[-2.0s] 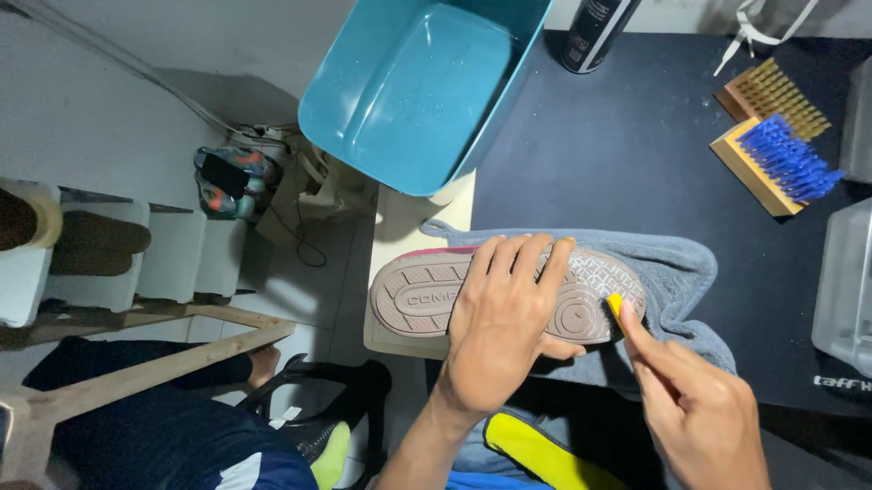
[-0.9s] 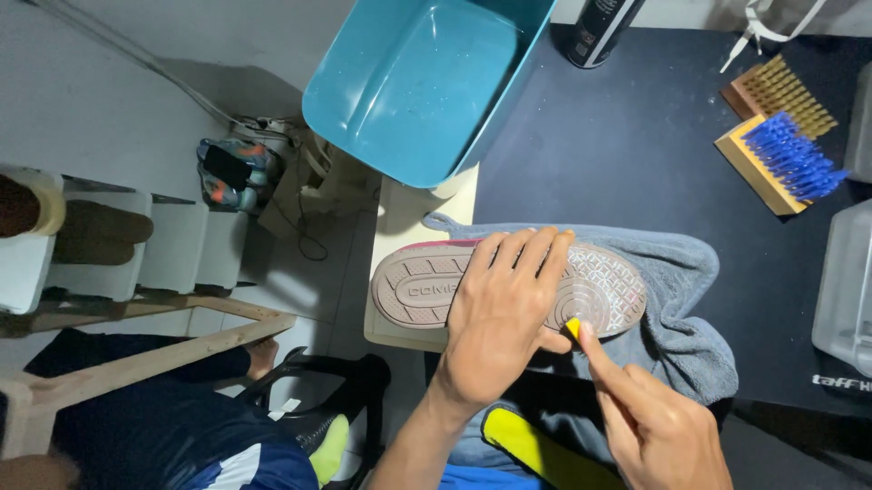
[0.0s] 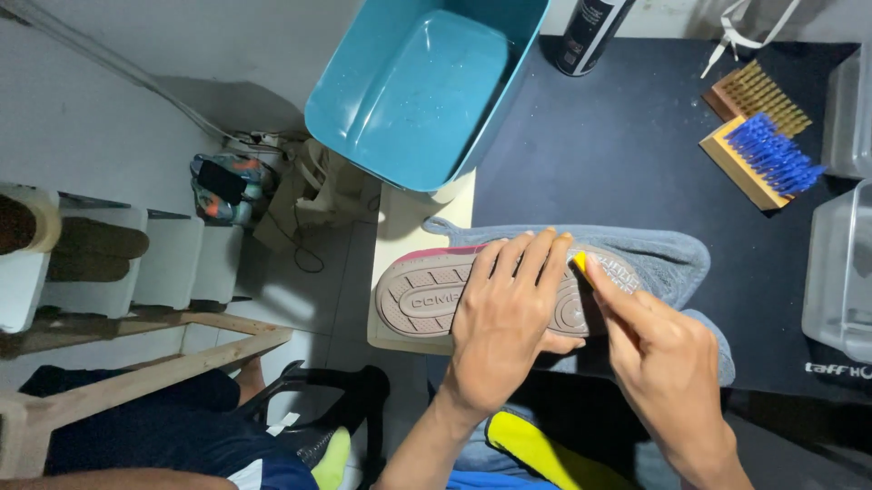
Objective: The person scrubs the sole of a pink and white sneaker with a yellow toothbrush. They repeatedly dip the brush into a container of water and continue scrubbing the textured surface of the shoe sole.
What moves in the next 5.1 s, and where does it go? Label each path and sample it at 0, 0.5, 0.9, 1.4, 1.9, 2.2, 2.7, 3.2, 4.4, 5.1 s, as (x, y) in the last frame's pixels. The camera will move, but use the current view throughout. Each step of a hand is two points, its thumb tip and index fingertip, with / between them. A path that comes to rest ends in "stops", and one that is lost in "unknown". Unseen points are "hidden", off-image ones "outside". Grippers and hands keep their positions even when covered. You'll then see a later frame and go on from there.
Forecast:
yellow toothbrush: (582, 263) (587, 276) (585, 335) (608, 328) (605, 332) (598, 263) (578, 333) (595, 326) (695, 300) (610, 290)
left hand: (575, 352)/(561, 239) (576, 352)/(561, 240) (567, 355)/(561, 237) (573, 354)/(562, 241) (578, 355)/(562, 243) (578, 353)/(566, 243) (569, 361)/(571, 240) (577, 355)/(569, 236) (530, 337)/(536, 254) (528, 334)/(531, 247)
right hand: (609, 305)/(588, 265) (611, 324)/(592, 277) (625, 391)/(596, 337) (637, 382)/(613, 327) (636, 386)/(614, 331) (619, 305)/(604, 261) (619, 378)/(592, 330) (636, 371)/(606, 321) (645, 311)/(623, 285) (565, 294)/(545, 292)

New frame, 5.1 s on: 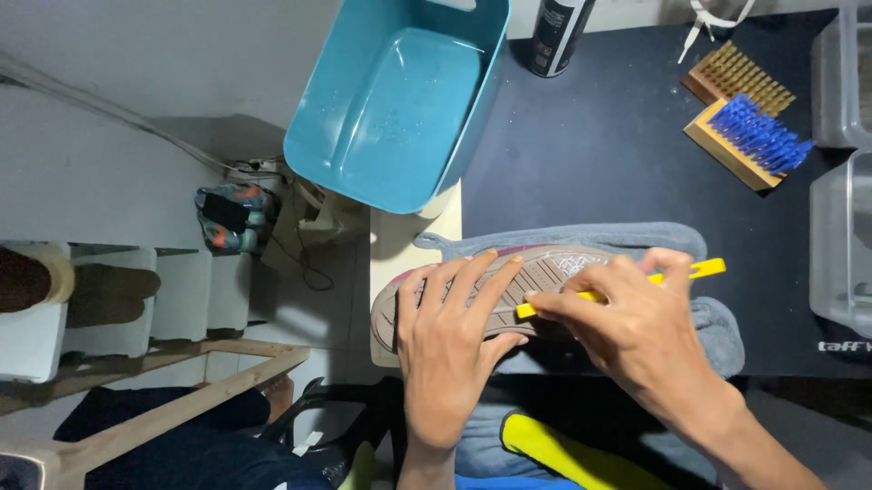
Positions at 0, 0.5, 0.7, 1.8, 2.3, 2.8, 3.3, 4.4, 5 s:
yellow toothbrush: (599, 294) (611, 286) (617, 283) (679, 361) outside outside (781, 314) (615, 326) (663, 277)
right hand: (556, 301)/(534, 301) (564, 305)/(547, 290) (577, 300)/(552, 286) (632, 356)/(617, 326) outside outside (805, 346)/(774, 297) (572, 327)/(572, 321) (615, 285)/(618, 280)

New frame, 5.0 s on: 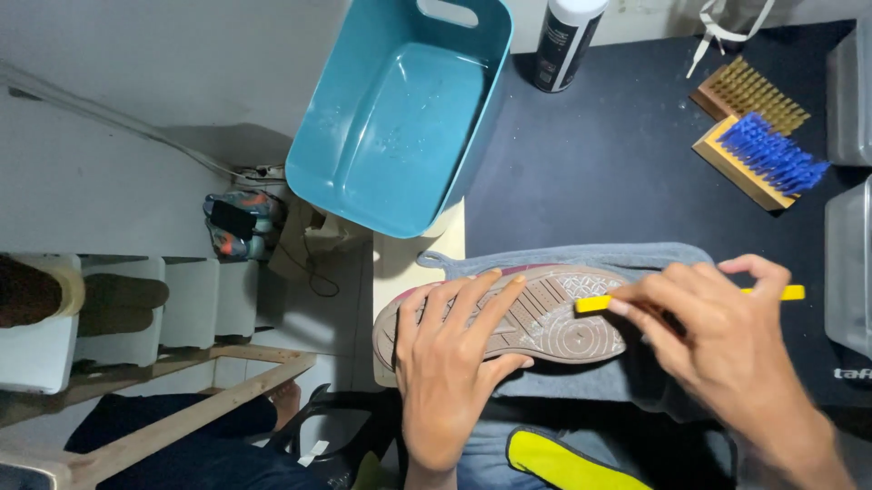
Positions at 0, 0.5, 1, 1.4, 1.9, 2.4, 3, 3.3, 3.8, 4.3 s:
yellow toothbrush: (668, 299) (651, 300) (626, 320) (617, 341) (609, 363) (614, 354) (607, 352) (685, 383) (658, 379) (640, 319)
right hand: (618, 307)/(621, 301) (598, 315)/(605, 305) (573, 331)/(595, 337) (562, 338)/(583, 346) (572, 355)/(593, 366) (587, 351)/(601, 356) (577, 346)/(587, 350) (647, 375)/(654, 372) (620, 375)/(626, 369) (608, 309)/(613, 314)

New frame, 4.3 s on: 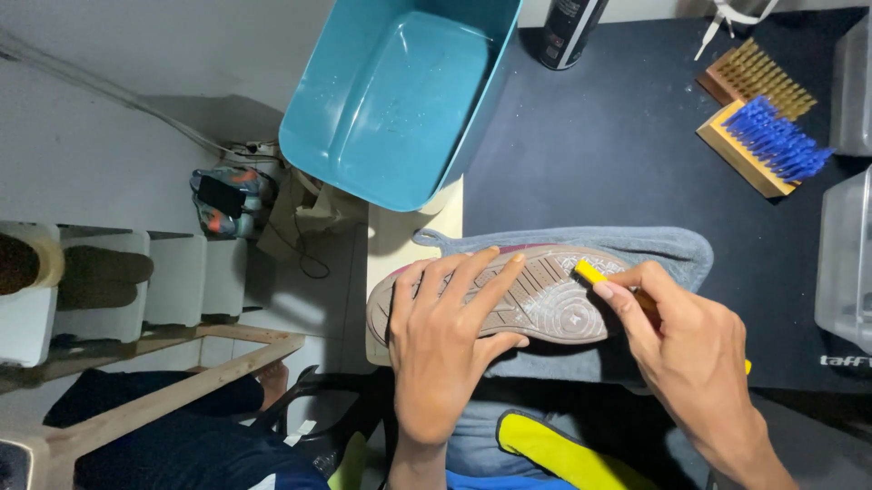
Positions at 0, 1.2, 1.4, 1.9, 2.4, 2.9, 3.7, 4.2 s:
yellow toothbrush: (640, 302) (640, 290) (641, 286) (623, 273) (624, 292) (676, 348) (701, 347) (653, 343)
right hand: (609, 291)/(613, 297) (609, 277)/(614, 281) (604, 270)/(610, 268) (590, 252)/(593, 249) (591, 273)/(612, 286) (639, 336)/(658, 335) (665, 337)/(676, 340) (619, 340)/(610, 326)

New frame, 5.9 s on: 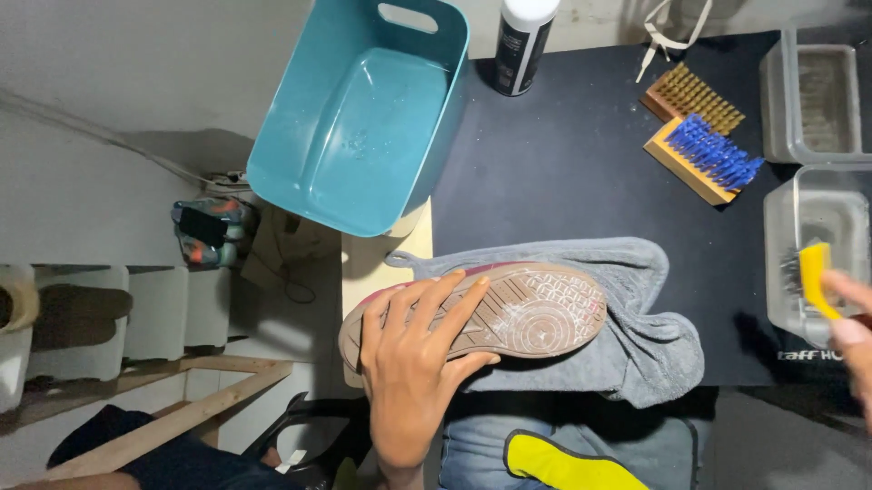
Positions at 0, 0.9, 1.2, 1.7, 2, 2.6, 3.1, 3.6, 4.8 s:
yellow toothbrush: (823, 293) (618, 312) (561, 330) (627, 283) (568, 318) (555, 346) (608, 371) (636, 374) (616, 351)
right hand: (840, 321)/(828, 274) (579, 320)/(569, 302) (529, 337)/(536, 334) (584, 295)/(594, 300) (527, 331)/(553, 338) (527, 346)/(546, 352) (566, 367)/(583, 371) (592, 371)/(602, 367) (586, 346)/(601, 341)

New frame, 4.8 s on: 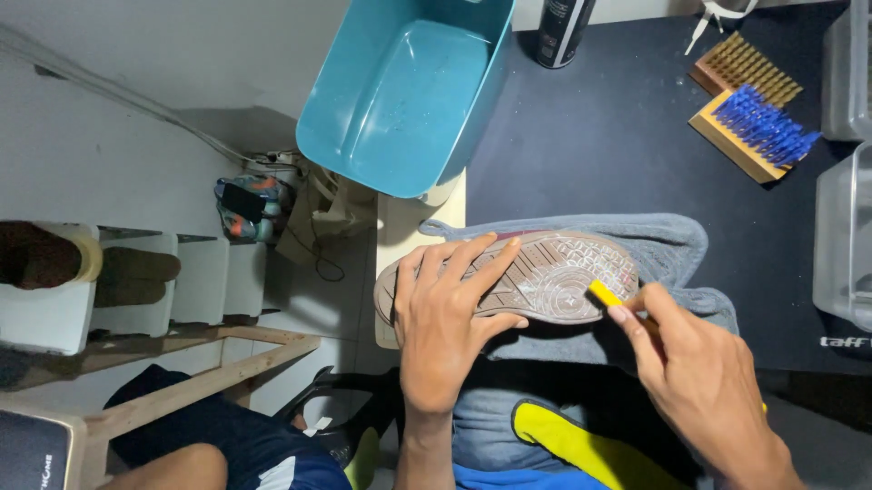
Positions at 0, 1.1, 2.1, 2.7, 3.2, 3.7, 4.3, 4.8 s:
yellow toothbrush: (650, 327) (599, 295) (604, 268) (595, 286) (577, 267) (596, 273) (591, 261) (591, 277)
left hand: (527, 324)/(516, 240) (532, 323)/(511, 238) (526, 326)/(504, 241) (525, 328)/(504, 242) (525, 327)/(500, 242) (526, 331)/(501, 248) stops
right hand: (619, 321)/(634, 318) (569, 286)/(599, 299) (581, 258)/(598, 272) (562, 275)/(581, 282) (546, 252)/(567, 265) (569, 264)/(589, 272) (560, 249)/(584, 262) (559, 266)/(588, 279)

